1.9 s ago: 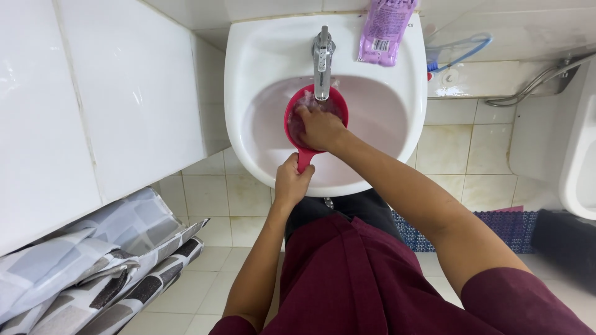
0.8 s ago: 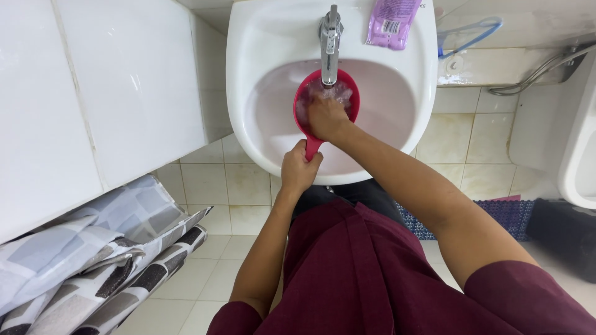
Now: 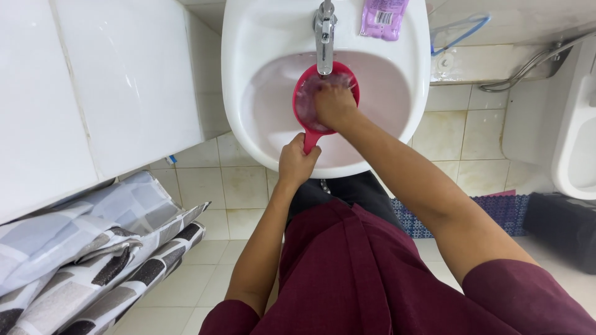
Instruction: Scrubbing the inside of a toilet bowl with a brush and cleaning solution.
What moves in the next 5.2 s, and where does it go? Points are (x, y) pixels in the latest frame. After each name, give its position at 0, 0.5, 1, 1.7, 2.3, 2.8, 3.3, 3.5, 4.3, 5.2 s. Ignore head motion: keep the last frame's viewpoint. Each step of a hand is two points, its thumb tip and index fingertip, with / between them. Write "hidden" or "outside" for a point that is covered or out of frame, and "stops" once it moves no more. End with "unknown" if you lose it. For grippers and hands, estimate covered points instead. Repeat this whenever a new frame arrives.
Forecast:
red plastic water dipper: (325, 99) (328, 99) (329, 96) (323, 109) (386, 137) (549, 228) (582, 253) (593, 241) (563, 118) outside
light blue toilet brush: (447, 47) (447, 47) (447, 47) (447, 47) (447, 47) (447, 47) (447, 47) (447, 47) hidden (549, 218)
left hand: (317, 149)/(311, 147) (317, 149)/(312, 147) (317, 148)/(312, 148) (316, 151)/(310, 149) (345, 176)/(340, 173) (461, 225)/(453, 221) (496, 252)/(495, 235) (484, 159)/(488, 148) (455, 47)/(450, 43) (545, 237)/(537, 233)
right hand: (314, 114)/(315, 109) (317, 111)/(317, 108) (319, 118)/(318, 113) (315, 34)/(333, 0) (427, 204)/(425, 194) (461, 250)/(450, 234) (514, 239)/(502, 225) (526, 241)/(521, 235) (508, 144)/(499, 144) outside/(592, 286)

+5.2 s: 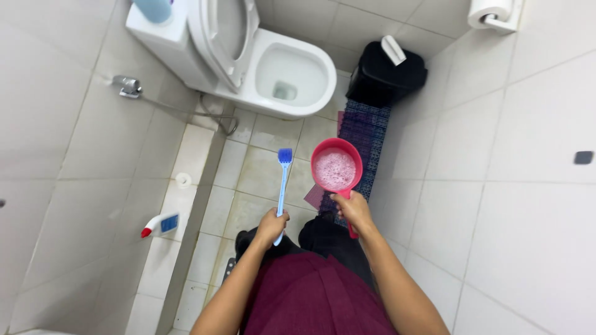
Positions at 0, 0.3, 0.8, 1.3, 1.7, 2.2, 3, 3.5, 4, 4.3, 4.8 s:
red plastic water dipper: (336, 167) (396, 118) (402, 49) (386, 27) (392, 25) (387, 35) (387, 41) (386, 46) (383, 50) stops
light blue toilet brush: (282, 194) (341, 162) (357, 99) (363, 84) (388, 72) (402, 53) (403, 56) (406, 56) (387, 63) (328, 86) (324, 81)
left hand: (288, 216)/(287, 216) (344, 183)/(347, 183) (359, 109)/(369, 111) (368, 92)/(376, 92) (400, 83)/(402, 84) (391, 78)/(380, 74) (392, 74)/(381, 68) (393, 73)/(381, 72) (373, 79)/(377, 82) (324, 112)/(326, 112) (310, 105)/(310, 107)
right hand: (333, 195)/(336, 200) (381, 149)/(382, 153) (390, 82)/(391, 86) (377, 56)/(378, 63) (398, 73)/(389, 81) (409, 50)/(406, 47) (412, 59)/(410, 54) (417, 59)/(414, 55) (399, 63)/(392, 62) (336, 83)/(332, 82) (330, 78)/(327, 75)

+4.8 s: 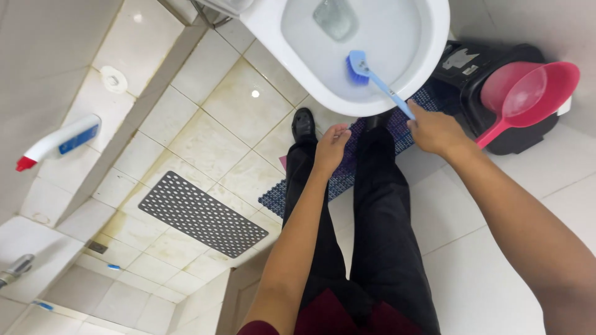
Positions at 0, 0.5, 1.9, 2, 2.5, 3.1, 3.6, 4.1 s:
light blue toilet brush: (399, 100) (342, 84) (372, 102) (345, 76) (322, 76) (327, 64) (311, 76) (409, 92)
left hand: (349, 131)/(347, 126) (333, 128)/(323, 115) (335, 131)/(320, 97) (335, 130)/(320, 96) (341, 131)/(321, 95) (337, 128)/(318, 95) (333, 131)/(322, 110) (333, 132)/(318, 97)
right hand: (410, 122)/(411, 101) (357, 101)/(353, 92) (386, 112)/(376, 98) (361, 94)/(354, 84) (339, 91)/(335, 83) (331, 76)/(325, 74) (321, 88)/(319, 79) (415, 107)/(411, 90)

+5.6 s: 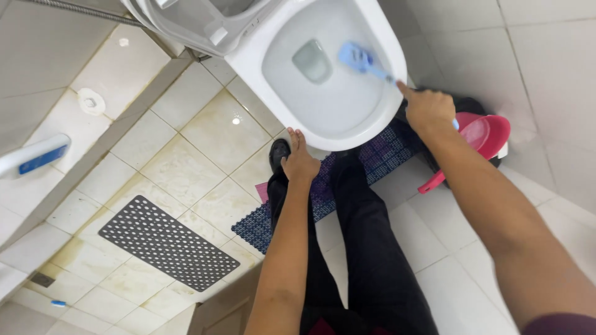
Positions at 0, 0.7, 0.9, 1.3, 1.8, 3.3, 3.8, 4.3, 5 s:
light blue toilet brush: (393, 81) (378, 89) (370, 47) (362, 55) (385, 80) (312, 109) (275, 89) (285, 90) (294, 97)
left hand: (311, 163)/(296, 128) (307, 160)/(290, 130) (310, 163)/(293, 133) (307, 165)/(291, 132) (309, 164)/(293, 131) (308, 163)/(296, 127) (300, 158)/(293, 133) (294, 155)/(287, 137) (289, 159)/(284, 127)
right hand: (417, 110)/(398, 89) (394, 120)/(384, 93) (398, 74)/(379, 52) (386, 83)/(370, 57) (404, 113)/(404, 90) (328, 124)/(323, 116) (281, 108)/(281, 99) (284, 114)/(284, 105) (299, 111)/(296, 103)

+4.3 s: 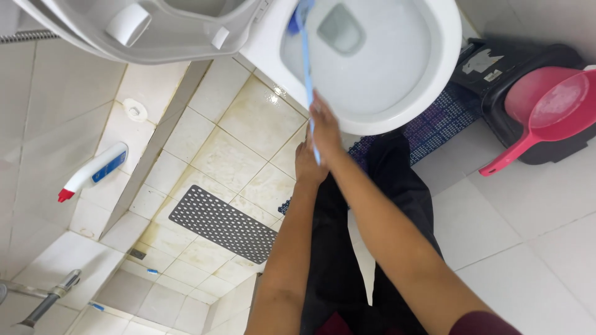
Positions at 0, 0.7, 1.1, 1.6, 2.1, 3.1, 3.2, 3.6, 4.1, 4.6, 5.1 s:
light blue toilet brush: (308, 79) (320, 85) (328, 69) (318, 89) (311, 66) (309, 65) (305, 65) (330, 72) (326, 97) (354, 98) (403, 66)
left hand: (328, 146)/(319, 127) (322, 151)/(313, 118) (329, 153)/(317, 121) (340, 156)/(325, 120) (331, 141)/(319, 131) (335, 148)/(324, 130) (334, 149)/(324, 129) (327, 157)/(326, 123) stops
right hand: (310, 108)/(310, 95) (326, 101)/(323, 91) (328, 86)/(325, 78) (332, 109)/(332, 94) (310, 86)/(302, 77) (301, 89)/(310, 74) (301, 89)/(314, 74) (326, 106)/(332, 91) (343, 134)/(332, 119) (371, 123)/(368, 99) (421, 80)/(406, 61)

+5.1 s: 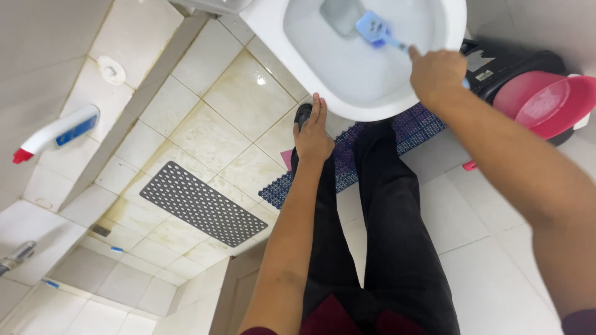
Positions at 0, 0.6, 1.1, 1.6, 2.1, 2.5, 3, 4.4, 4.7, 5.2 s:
red plastic water dipper: (545, 102) (545, 102) (545, 102) (545, 102) (545, 102) (545, 102) (545, 102) (558, 114) (557, 110) (569, 114)
light blue toilet brush: (410, 49) (343, 55) (309, 37) (319, 38) (309, 73) (314, 81) (406, 78) (570, 167) (561, 168) (575, 190)
left hand: (322, 137)/(323, 96) (324, 140)/(321, 99) (330, 129)/(316, 107) (319, 136)/(314, 111) (324, 139)/(318, 114) (325, 137)/(318, 109) (323, 137)/(324, 94) (515, 159)/(506, 135) (514, 152)/(505, 132) (511, 161)/(503, 134)
right hand: (426, 66)/(412, 45) (349, 70)/(349, 56) (301, 42)/(308, 27) (310, 55)/(319, 36) (310, 93)/(317, 73) (315, 101)/(319, 81) (409, 122)/(405, 84) (555, 198)/(566, 181) (539, 198)/(555, 179) (556, 223)/(566, 205)

